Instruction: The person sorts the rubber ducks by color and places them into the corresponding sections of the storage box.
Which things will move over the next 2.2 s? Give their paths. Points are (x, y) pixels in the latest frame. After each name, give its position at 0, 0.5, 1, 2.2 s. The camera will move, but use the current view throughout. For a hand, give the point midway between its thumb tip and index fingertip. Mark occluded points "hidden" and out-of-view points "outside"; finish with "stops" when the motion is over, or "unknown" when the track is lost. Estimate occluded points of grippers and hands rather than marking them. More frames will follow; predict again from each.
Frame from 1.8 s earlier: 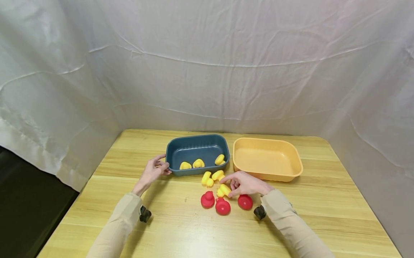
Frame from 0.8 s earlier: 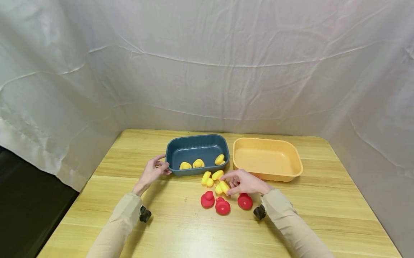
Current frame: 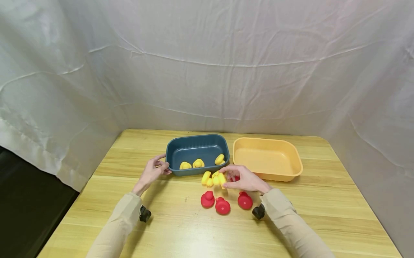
yellow rubber duck: (220, 180) (218, 175) (215, 167) (213, 151)
right hand: (222, 180) (221, 175) (217, 168) (215, 152)

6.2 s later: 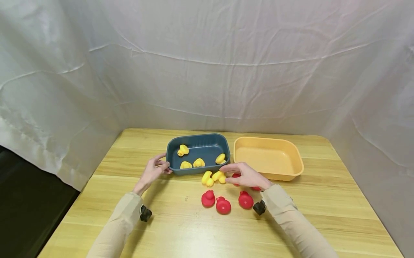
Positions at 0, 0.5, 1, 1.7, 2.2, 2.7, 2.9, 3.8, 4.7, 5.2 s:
yellow rubber duck: (219, 176) (220, 178) (220, 182) (220, 183) (221, 183) (221, 184) (221, 184) (219, 182) (214, 177) (213, 169)
right hand: (224, 176) (224, 177) (223, 178) (221, 182) (221, 183) (221, 183) (221, 184) (220, 183) (217, 177) (215, 170)

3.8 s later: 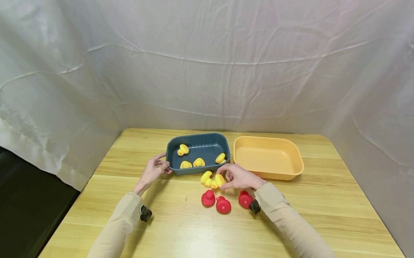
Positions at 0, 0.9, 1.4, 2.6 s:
yellow rubber duck: (219, 181) (214, 176) (212, 169) (209, 152)
right hand: (219, 182) (217, 177) (215, 170) (211, 153)

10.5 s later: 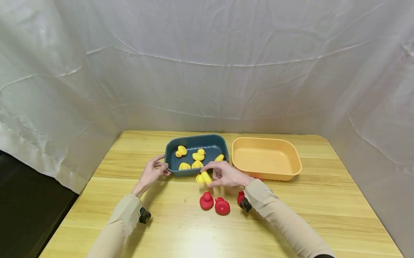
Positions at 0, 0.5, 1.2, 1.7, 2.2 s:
yellow rubber duck: (204, 178) (203, 172) (207, 159) (211, 153) (212, 148)
right hand: (206, 180) (205, 174) (208, 161) (212, 154) (213, 149)

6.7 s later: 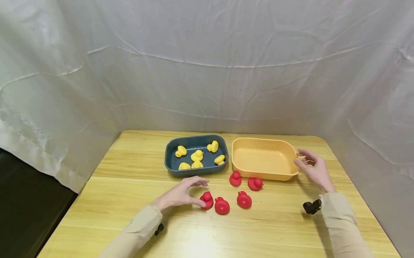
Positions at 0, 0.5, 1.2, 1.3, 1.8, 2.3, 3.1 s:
red rubber duck: (206, 201) (206, 201) (206, 200) (206, 200) (206, 196) (210, 187) (221, 165)
left hand: (208, 193) (211, 201) (210, 202) (210, 202) (211, 197) (214, 188) (225, 166)

